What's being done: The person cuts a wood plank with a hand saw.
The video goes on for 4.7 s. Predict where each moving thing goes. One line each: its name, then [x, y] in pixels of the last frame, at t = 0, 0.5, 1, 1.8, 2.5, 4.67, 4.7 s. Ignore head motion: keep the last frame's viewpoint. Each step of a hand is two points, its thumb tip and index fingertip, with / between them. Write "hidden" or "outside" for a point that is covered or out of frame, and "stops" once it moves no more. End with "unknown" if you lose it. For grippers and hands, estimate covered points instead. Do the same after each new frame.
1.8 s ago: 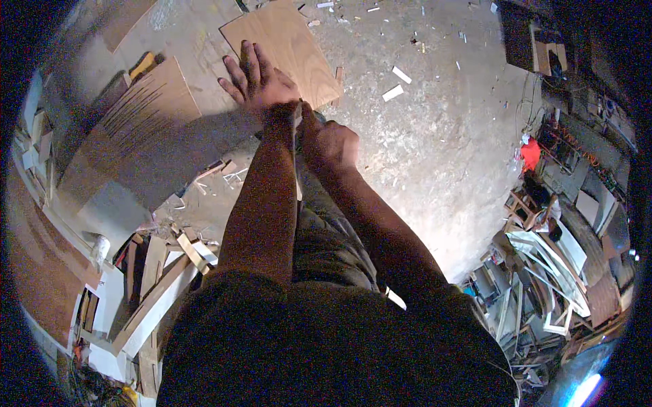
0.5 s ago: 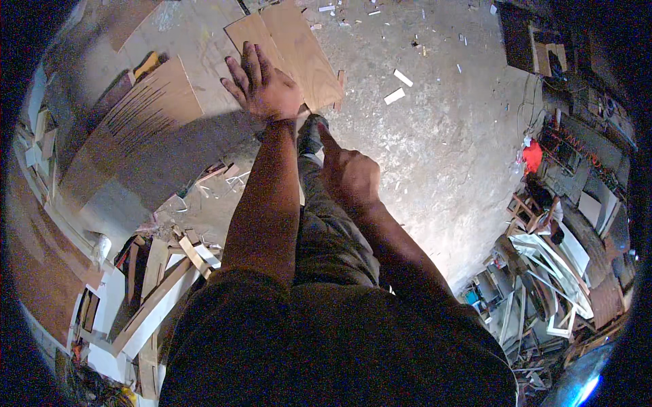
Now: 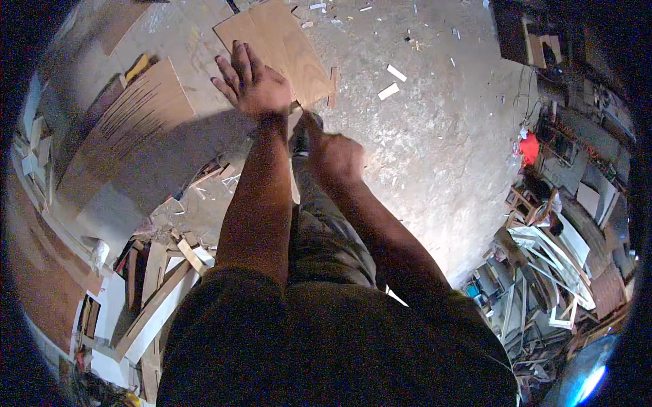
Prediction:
hand saw with dark handle: [291, 94] [291, 95] [323, 131] [408, 42] [443, 71] [547, 406] outside
wood-grain plywood piece: [237, 36] [237, 37] [239, 36] [243, 37] [279, 64] outside outside
plywood piece with pale back: [291, 51] [292, 52] [292, 52] [293, 51] [337, 56] outside outside
left hand: [265, 67]/[247, 44] [264, 67]/[249, 46] [265, 67]/[248, 47] [264, 67]/[248, 45] [287, 94]/[281, 89] [243, 400]/[266, 360] [248, 397]/[271, 358]
right hand: [320, 149]/[312, 117] [319, 154]/[311, 122] [368, 194]/[367, 170] [375, 92]/[370, 94] [360, 114]/[384, 125] outside/[384, 395] [319, 403]/[379, 391]

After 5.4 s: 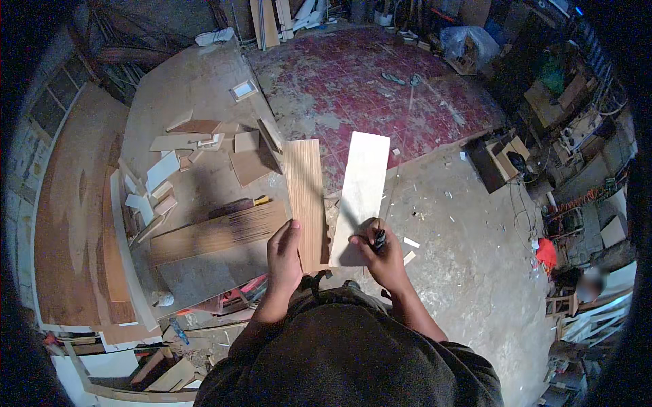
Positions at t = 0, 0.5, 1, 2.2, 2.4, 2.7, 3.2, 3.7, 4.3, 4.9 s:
hand saw with dark handle: [395, 173] [327, 194] [344, 204] [367, 173] [373, 178] [369, 175] [366, 177] [366, 171] [316, 203] [275, 216]
wood-grain plywood piece: [307, 203] [301, 220] [296, 209] [320, 208] [313, 203] [311, 203] [305, 201] [304, 198] [293, 229] [258, 238]
plywood piece with pale back: [362, 197] [321, 207] [314, 205] [296, 205] [288, 205] [284, 205] [275, 205] [240, 213] [233, 264] [228, 270]
left hand: [297, 225]/[305, 221] [298, 227]/[309, 220] [297, 228]/[312, 219] [308, 232]/[284, 206] [301, 226]/[289, 211] [297, 226]/[289, 214] [285, 229]/[272, 203] [240, 224]/[241, 216] [242, 273]/[241, 271] [230, 274]/[227, 270]
right hand: [352, 240]/[366, 239] [333, 250]/[350, 244] [320, 250]/[333, 232] [319, 243]/[339, 243] [321, 237]/[340, 241] [317, 235]/[336, 240] [313, 228]/[330, 239] [320, 218]/[334, 231] [309, 241]/[319, 241] [272, 248]/[283, 248]

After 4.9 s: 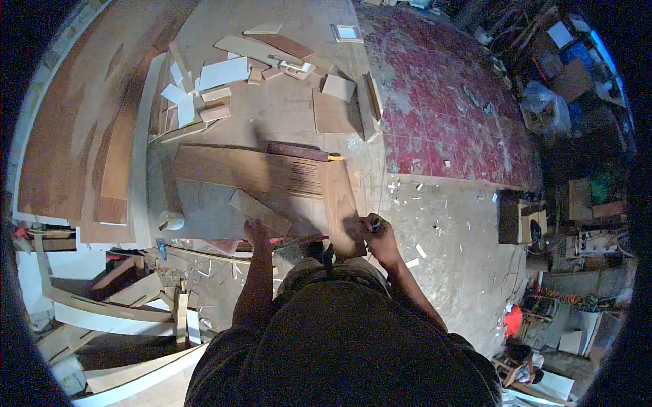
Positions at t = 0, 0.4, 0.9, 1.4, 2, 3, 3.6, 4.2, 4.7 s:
hand saw with dark handle: [381, 198] [327, 184] [312, 210] [313, 203] [329, 202] stops
wood-grain plywood piece: [342, 209] [311, 217] [264, 257] [276, 266] [300, 224] [296, 232] [291, 236] [288, 229] [283, 230]
left hand: [261, 217]/[258, 211] [305, 223]/[306, 218] [262, 258]/[262, 251] [273, 271]/[272, 263] [302, 232]/[302, 224] [294, 240]/[296, 230] [287, 244]/[287, 231] [286, 234]/[285, 222] [279, 237]/[277, 224]
right hand: [355, 227]/[367, 232] [332, 226]/[337, 225] [344, 221]/[344, 213] [344, 213]/[339, 197] [450, 191]/[374, 206] [395, 262]/[400, 260] [385, 263]/[370, 259] [443, 182]/[386, 163] [392, 250]/[401, 250]

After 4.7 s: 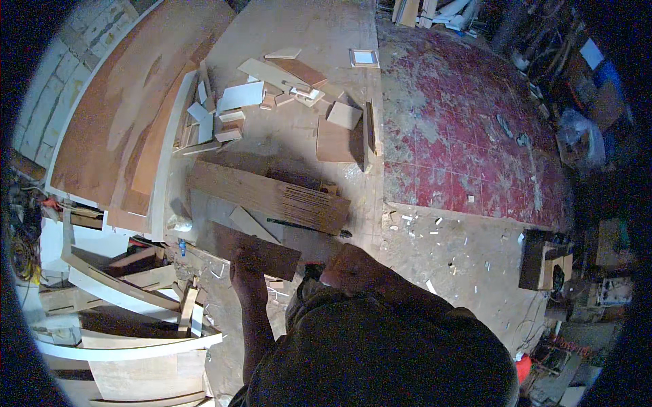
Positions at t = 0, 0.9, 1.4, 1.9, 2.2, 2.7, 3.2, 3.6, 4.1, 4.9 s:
wood-grain plywood piece: [250, 249] [253, 251] [252, 252] [252, 253] [250, 254] [250, 254] [249, 256] [250, 257] [248, 258] [178, 277]
left hand: [244, 255]/[247, 243] [247, 258]/[252, 247] [247, 259]/[251, 249] [246, 258]/[251, 252] [247, 259]/[251, 249] [246, 259]/[251, 249] [248, 261]/[252, 252] [246, 264]/[251, 254] [240, 264]/[247, 255] [178, 282]/[177, 272]
right hand: [329, 288]/[345, 290] [334, 245]/[358, 226] [346, 254]/[345, 269] [345, 316]/[362, 301] [336, 279]/[355, 270] [397, 212]/[394, 209] [325, 243]/[339, 259] [334, 284]/[350, 289] [343, 332]/[362, 318] [355, 243]/[361, 247]

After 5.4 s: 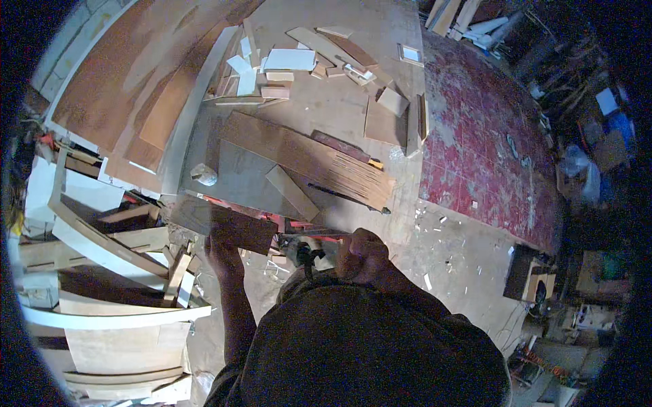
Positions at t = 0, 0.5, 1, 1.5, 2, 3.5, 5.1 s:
wood-grain plywood piece: [222, 224] [222, 204] [220, 195] [220, 187] [225, 190] [364, 195] [351, 200]
left hand: [219, 229]/[221, 220] [217, 209]/[221, 198] [217, 199]/[222, 189] [221, 197]/[221, 186] [219, 193]/[225, 188] [366, 209]/[359, 189] [357, 207]/[352, 201]
right hand: [340, 245]/[351, 258] [333, 278]/[340, 285] [293, 242]/[305, 249] [355, 213]/[350, 218] [312, 228]/[325, 248] [492, 221]/[492, 220] [466, 245]/[456, 235]

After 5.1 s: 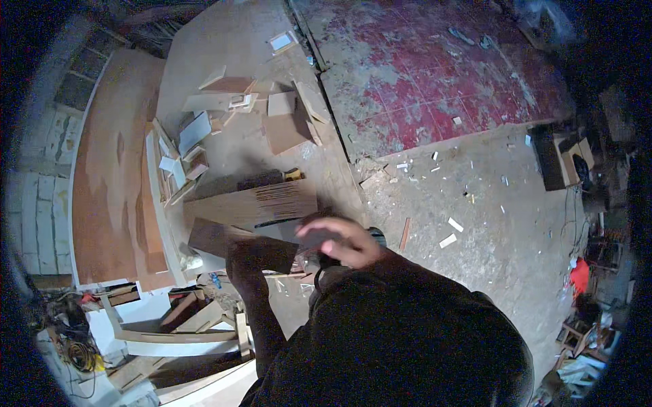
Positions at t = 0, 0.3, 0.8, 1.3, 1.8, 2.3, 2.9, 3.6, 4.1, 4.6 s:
hand saw with dark handle: [288, 220] [288, 220] [288, 220] [288, 220] [288, 220] [288, 220] [288, 220] [283, 218] [273, 201] [278, 212]
wood-grain plywood piece: [242, 246] [232, 255] [223, 264] [238, 246] [248, 236] [247, 238] [226, 258] [200, 256] [199, 244] [196, 265]
left hand: [246, 251]/[248, 244] [236, 260]/[233, 251] [234, 267]/[225, 258] [243, 252]/[241, 244] [249, 242]/[249, 235] [251, 246]/[246, 237] [224, 262]/[224, 254] [193, 259]/[198, 251] [192, 247]/[198, 238] [184, 271]/[192, 253]
right hand: [326, 250]/[313, 243] [333, 212]/[326, 194] [332, 264]/[312, 282] [324, 230]/[329, 250] [350, 243]/[384, 252] [371, 274]/[377, 269] [321, 218]/[324, 220] [316, 218]/[322, 215] [307, 205]/[308, 195] [273, 200]/[254, 180]

